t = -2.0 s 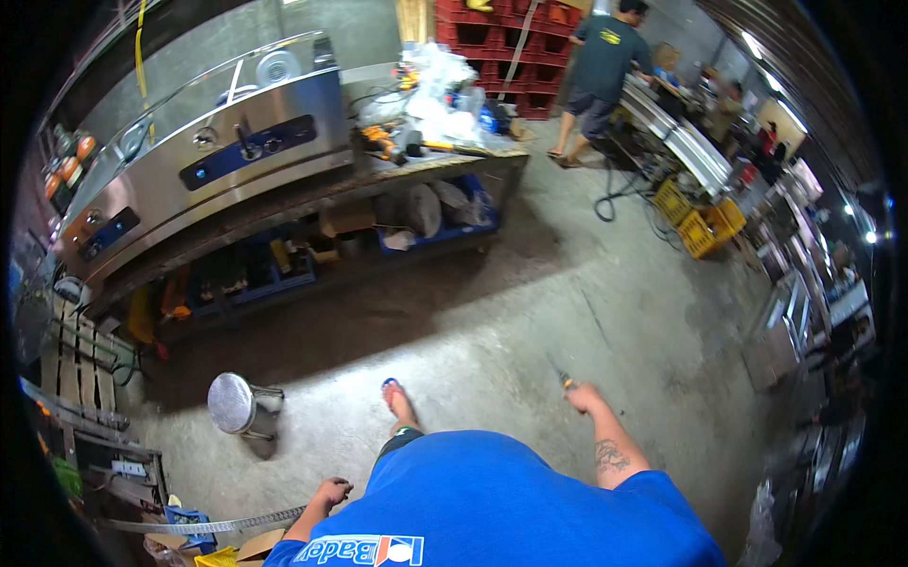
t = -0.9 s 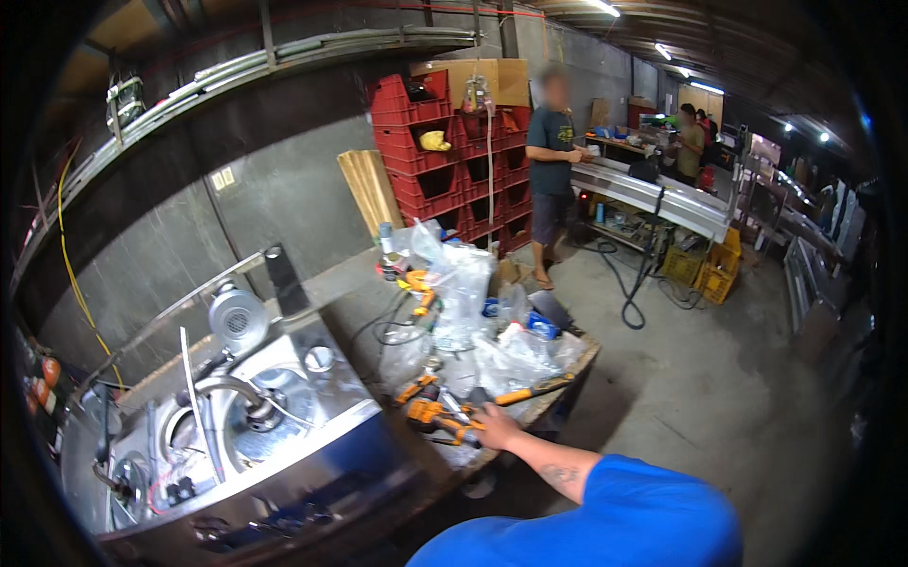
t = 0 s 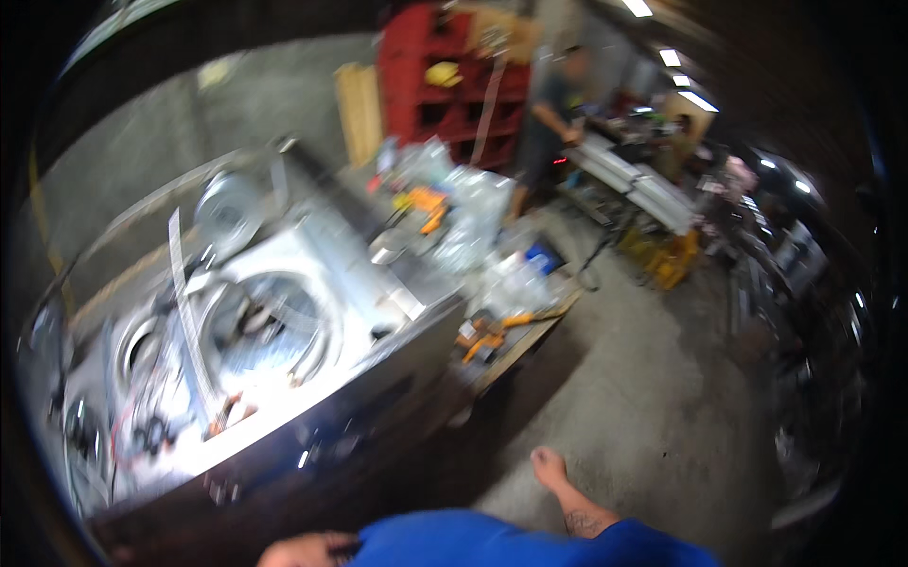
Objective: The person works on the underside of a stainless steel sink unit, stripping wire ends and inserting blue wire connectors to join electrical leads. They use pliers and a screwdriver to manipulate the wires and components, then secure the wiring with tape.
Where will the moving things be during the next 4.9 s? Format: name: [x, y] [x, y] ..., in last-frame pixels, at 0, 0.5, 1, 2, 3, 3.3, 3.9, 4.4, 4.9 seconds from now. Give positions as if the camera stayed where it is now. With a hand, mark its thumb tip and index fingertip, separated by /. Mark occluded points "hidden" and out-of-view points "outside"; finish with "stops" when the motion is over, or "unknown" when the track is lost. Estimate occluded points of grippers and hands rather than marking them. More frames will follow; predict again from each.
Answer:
pair of thin red wires: hidden hidden hidden hidden [208, 485] [208, 485] [253, 510] [225, 432] [232, 444]
left hand: [359, 557]/[363, 534] [133, 415]/[141, 386] [206, 428]/[220, 392] [260, 476]/[277, 476] [174, 342]/[179, 336] [199, 392]/[207, 386] [235, 520]/[251, 519] [218, 431]/[227, 432] [253, 426]/[257, 417]
right hand: [533, 453]/[536, 452] [454, 360]/[454, 347] [365, 315]/[386, 299] [373, 317]/[396, 307] [421, 303]/[434, 300] [432, 297]/[440, 291] [410, 304]/[423, 296] [380, 291]/[396, 286] [568, 446]/[573, 440]

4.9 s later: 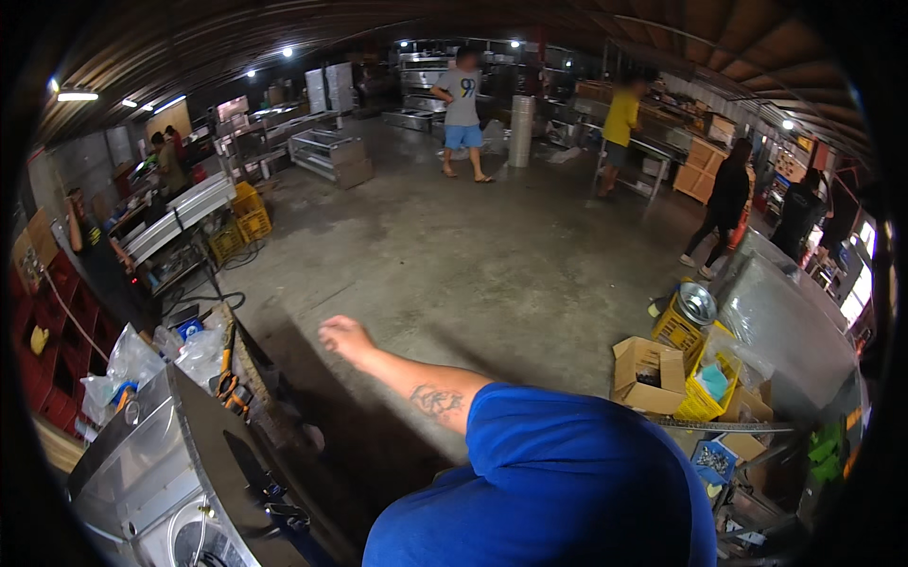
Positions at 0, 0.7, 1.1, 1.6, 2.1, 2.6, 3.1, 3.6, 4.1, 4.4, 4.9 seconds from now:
right hand: [320, 330]/[318, 326] [623, 246]/[625, 248] [356, 454]/[344, 440] outside outside outside outside outside outside outside outside

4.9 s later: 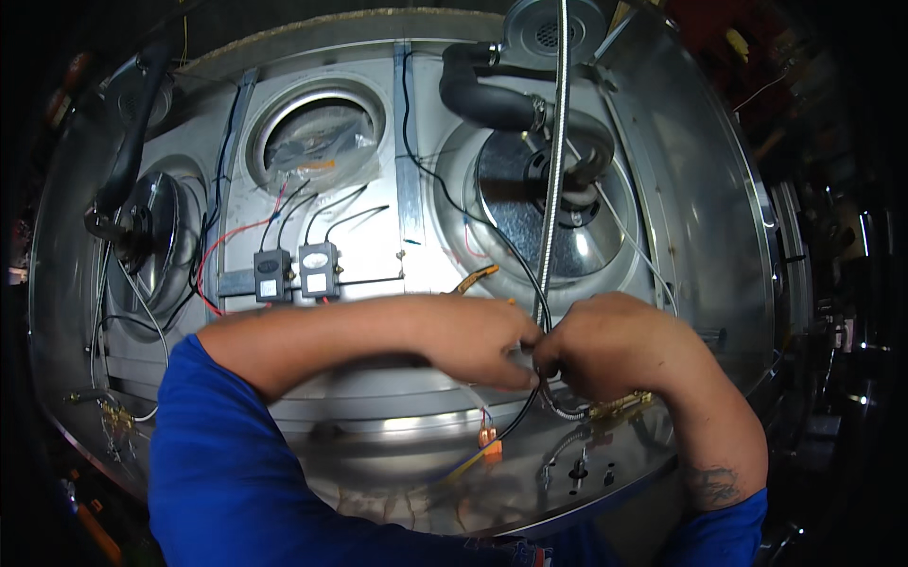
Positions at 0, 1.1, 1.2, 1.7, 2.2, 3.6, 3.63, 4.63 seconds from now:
pair of thin red wires: hidden [434, 356] [402, 332] [452, 306] [468, 342] [405, 332] stops
black power cable: [536, 291] [375, 367] [375, 367] [402, 297] [377, 383] [446, 415] stops
left hand: [529, 388]/[523, 360] [364, 332]/[364, 322] [377, 329]/[382, 318] [406, 312]/[421, 306] [423, 356]/[450, 345] [436, 415]/[433, 401] stops
right hand: [580, 375]/[556, 374] [527, 325]/[526, 289] [486, 344]/[498, 296] [459, 325]/[473, 316] [519, 336]/[526, 334] [515, 315]/[516, 310] [516, 315]/[517, 310] [523, 311]/[522, 309]

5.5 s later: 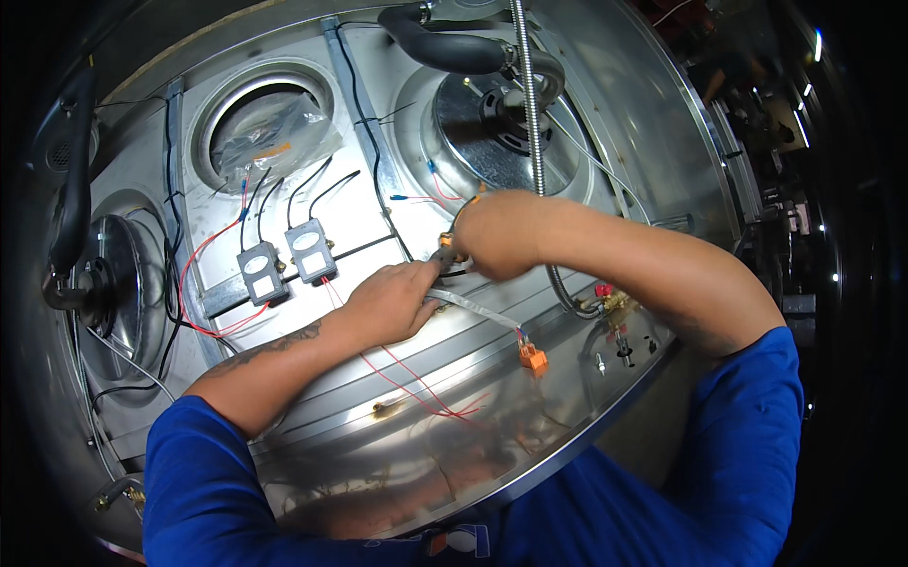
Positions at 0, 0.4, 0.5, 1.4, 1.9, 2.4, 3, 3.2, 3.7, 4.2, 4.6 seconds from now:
black power cable: [406, 252] [416, 303] [416, 303] [425, 312] hidden hidden hidden hidden hidden hidden hidden
black smartphone: hidden hidden hidden hidden hidden hidden [707, 185] [707, 185] [692, 179] [683, 179] [674, 199]
left hand: [432, 302]/[432, 274] [373, 344]/[377, 340] [358, 365]/[364, 358] [375, 362]/[381, 327] [660, 455]/[702, 413] [749, 396]/[753, 385] [697, 372]/[673, 379] [705, 344]/[684, 351] [684, 177]/[677, 150] [679, 191]/[667, 162] [673, 218]/[670, 195]
right hand: [470, 279]/[467, 259] [434, 213]/[420, 199] [445, 208]/[432, 194] [585, 197]/[573, 161] [534, 427]/[527, 425] [604, 429]/[602, 430] [606, 428]/[601, 430] [638, 425]/[633, 427] [666, 361]/[662, 361] [703, 268]/[701, 268] [694, 197]/[688, 193]

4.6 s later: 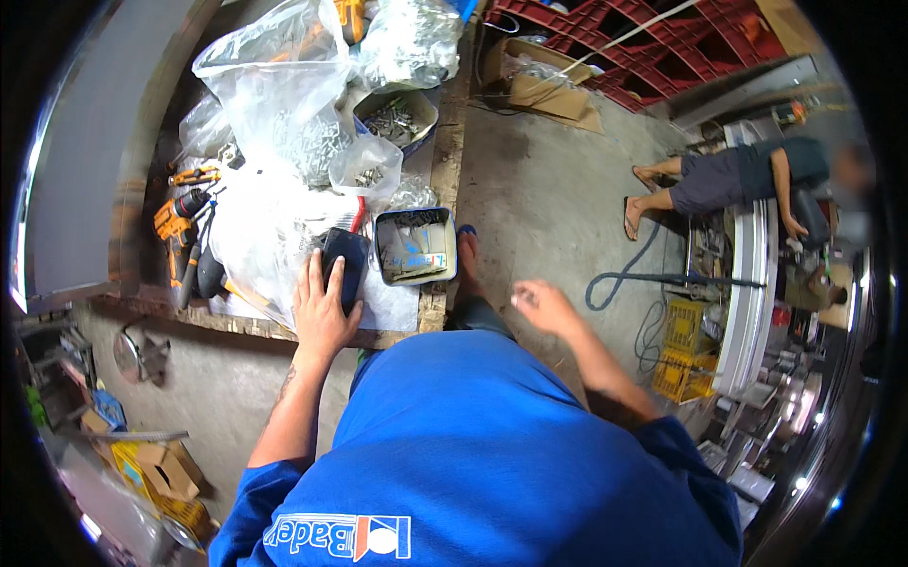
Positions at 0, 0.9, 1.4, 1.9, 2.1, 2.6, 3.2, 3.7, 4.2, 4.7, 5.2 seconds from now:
square blue tin of small parts: [416, 245] [420, 277] [400, 367] [397, 396] [380, 392] [400, 367] [428, 363] [419, 206] [426, 58] [399, 69] [417, 44]
stack of metal logo nameplates: [416, 251] [422, 280] hidden hidden hidden hidden [442, 373] [456, 62] outside outside outside
left hand: [353, 305]/[339, 256] [383, 307]/[348, 278] [410, 413]/[348, 346] [397, 439]/[342, 369] [399, 435]/[342, 363] [410, 412]/[358, 346] [418, 409]/[364, 340] [383, 245]/[325, 212] [398, 22]/[346, 92] [331, 31]/[318, 115] [375, 28]/[352, 99]
right hand: [515, 300]/[516, 288] [457, 253]/[433, 236] [430, 386]/[414, 376] [434, 397]/[426, 387] [427, 399]/[424, 384] [441, 376]/[438, 366] [480, 346]/[462, 351] [486, 83]/[436, 62] outside outside outside

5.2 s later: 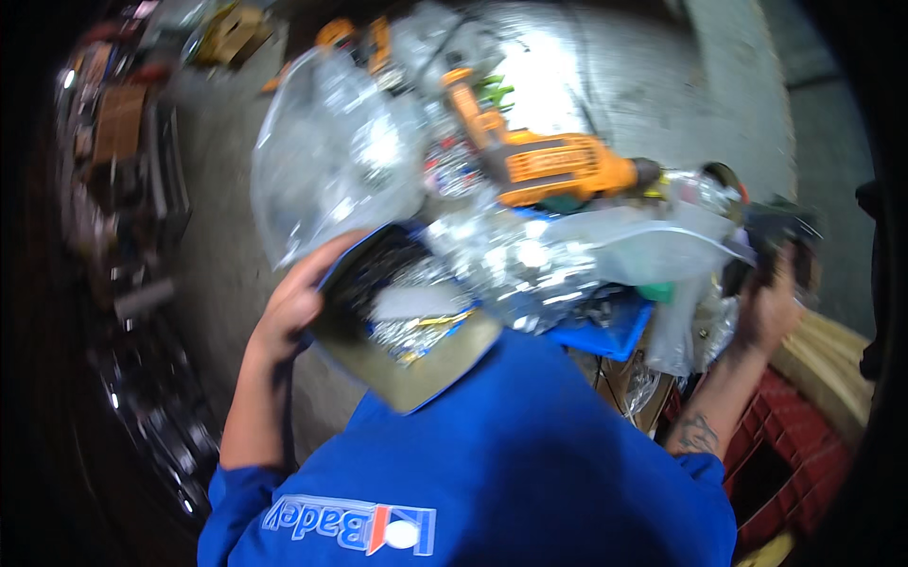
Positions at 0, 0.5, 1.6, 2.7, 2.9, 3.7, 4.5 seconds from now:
square blue tin of small parts: [402, 315] [295, 350] [226, 356] [235, 356] [237, 357] [233, 371] [227, 357]
stack of metal logo nameplates: [777, 248] [291, 406] [221, 366] [239, 397] [242, 397] [241, 403] [232, 409]
small blue wire connector: hidden hidden hidden hidden hidden [193, 374] [222, 374]
left hand: [302, 298]/[359, 242] [236, 333]/[305, 280] [196, 338]/[241, 307] [196, 339]/[245, 304] [196, 339]/[247, 306] [193, 347]/[244, 310] [192, 349]/[241, 312]
right hand: [785, 245]/[786, 230] [316, 422]/[304, 399] [224, 415]/[216, 394] [239, 356]/[239, 347] [246, 356]/[248, 350] [191, 382]/[197, 377] [219, 381]/[230, 378]

